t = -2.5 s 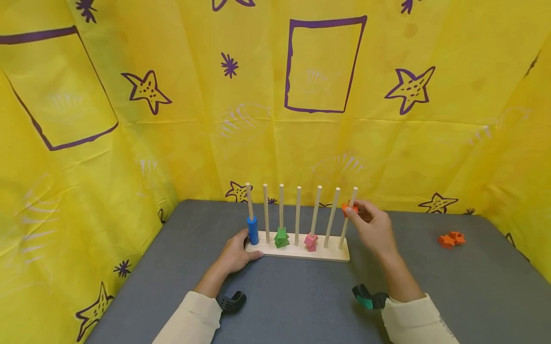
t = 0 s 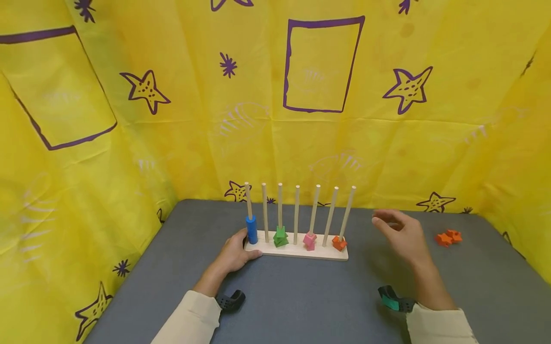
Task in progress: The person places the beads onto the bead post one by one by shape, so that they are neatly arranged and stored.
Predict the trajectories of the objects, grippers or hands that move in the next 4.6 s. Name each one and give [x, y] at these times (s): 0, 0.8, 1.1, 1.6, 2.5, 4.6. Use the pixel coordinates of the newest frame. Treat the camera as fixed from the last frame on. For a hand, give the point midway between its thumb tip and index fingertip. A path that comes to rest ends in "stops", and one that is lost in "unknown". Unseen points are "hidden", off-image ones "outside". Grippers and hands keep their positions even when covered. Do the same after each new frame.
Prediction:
orange star-shaped bead: [443, 239] [443, 239] [443, 239] [443, 239] [441, 238] [412, 225]
right hand: [373, 217] [453, 216] [451, 225] [446, 233] [440, 236] [413, 221]

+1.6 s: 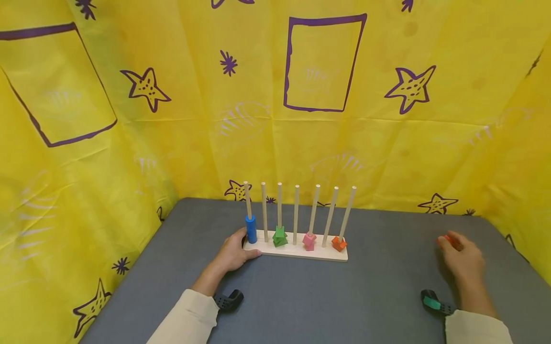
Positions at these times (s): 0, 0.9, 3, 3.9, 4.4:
orange star-shaped bead: [444, 241] [442, 240] [412, 226] [401, 197] [378, 182]
right hand: [448, 235] [442, 237] [414, 223] [403, 197] [379, 183]

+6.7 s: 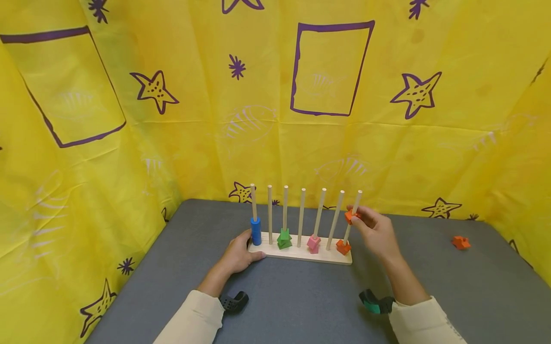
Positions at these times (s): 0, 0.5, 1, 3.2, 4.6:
orange star-shaped bead: [352, 216] [348, 229] [344, 239] stops
orange star-shaped bead: [461, 243] [461, 243] [461, 243] [459, 239] [422, 201]
right hand: [348, 214] [343, 226] [342, 234] [459, 238] [419, 199]

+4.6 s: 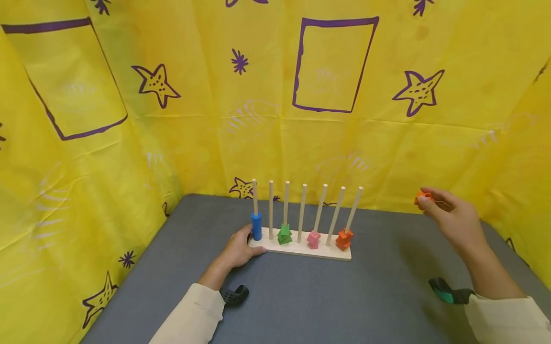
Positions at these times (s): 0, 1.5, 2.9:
orange star-shaped bead: [424, 198] [362, 185] [353, 207]
right hand: [420, 196] [358, 182] [349, 207]

